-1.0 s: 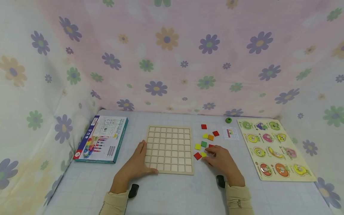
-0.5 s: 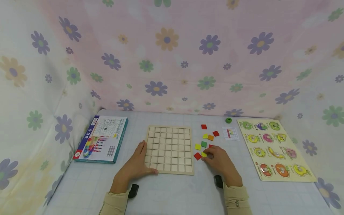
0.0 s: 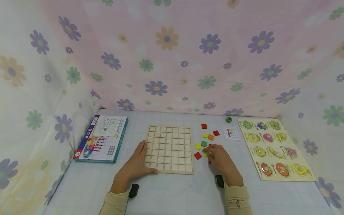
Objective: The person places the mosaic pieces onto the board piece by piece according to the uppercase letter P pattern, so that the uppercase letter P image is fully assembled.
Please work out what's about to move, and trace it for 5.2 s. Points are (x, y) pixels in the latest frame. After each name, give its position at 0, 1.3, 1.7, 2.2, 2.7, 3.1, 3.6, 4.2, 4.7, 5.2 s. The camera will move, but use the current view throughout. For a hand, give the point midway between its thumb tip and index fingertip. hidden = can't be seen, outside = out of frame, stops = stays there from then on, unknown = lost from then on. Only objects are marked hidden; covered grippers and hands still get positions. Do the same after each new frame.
yellow square mosaic tile: (206, 153) (207, 152) (207, 153) (207, 153) (204, 149) (203, 149) (203, 149) (202, 147) (184, 137) (176, 134)
right hand: (209, 155) (210, 155) (210, 154) (209, 155) (211, 154) (206, 151) (205, 151) (204, 149) (185, 138) (176, 135)

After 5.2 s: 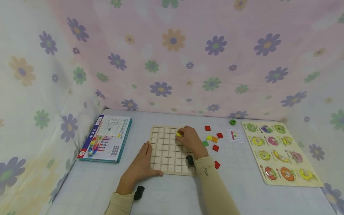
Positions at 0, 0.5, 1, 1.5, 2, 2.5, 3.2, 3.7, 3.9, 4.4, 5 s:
right hand: (180, 136) (180, 137) (179, 137) (179, 137) (179, 137) (179, 136) (209, 136) (220, 140) stops

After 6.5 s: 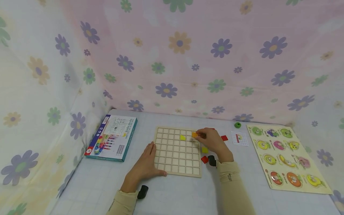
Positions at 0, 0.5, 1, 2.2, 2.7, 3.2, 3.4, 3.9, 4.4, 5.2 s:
orange square mosaic tile: (195, 135) (183, 136) (177, 136) stops
right hand: (199, 137) (187, 137) (180, 137) (180, 138) (180, 136) (202, 131) (214, 133) (230, 139) (229, 140) (227, 141)

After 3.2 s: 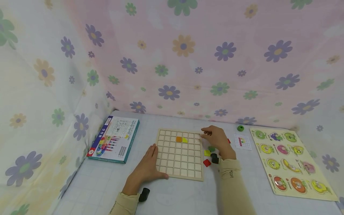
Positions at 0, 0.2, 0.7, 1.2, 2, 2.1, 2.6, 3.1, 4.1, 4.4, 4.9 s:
red square mosaic tile: (229, 141) (229, 141) (229, 141) (227, 141) (225, 141) (225, 141) (225, 142) (218, 138) (181, 136) (175, 138) (173, 138)
right hand: (204, 134) (217, 136) (233, 142) (232, 143) (230, 144) (230, 144) (231, 144) (223, 140) (185, 139) (179, 140) (177, 139)

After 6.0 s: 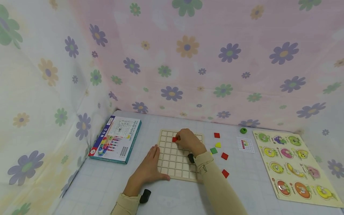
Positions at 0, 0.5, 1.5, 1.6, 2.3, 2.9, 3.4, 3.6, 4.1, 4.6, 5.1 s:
red square mosaic tile: (217, 135) (217, 135) (217, 135) (217, 135) (217, 135) (217, 135) (217, 135) (217, 135) (217, 135) (212, 134) (202, 135)
right hand: (178, 141) (181, 138) (219, 136) (221, 136) (223, 137) (222, 136) (222, 136) (222, 136) (222, 136) (217, 136) (207, 137)

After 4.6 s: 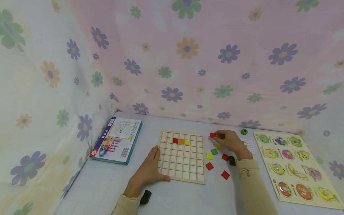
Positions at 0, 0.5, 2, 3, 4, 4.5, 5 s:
red square mosaic tile: (212, 135) (202, 136) (176, 146) stops
right hand: (218, 137) (207, 138) (180, 148) (178, 147) (178, 148) (178, 148) (197, 145)

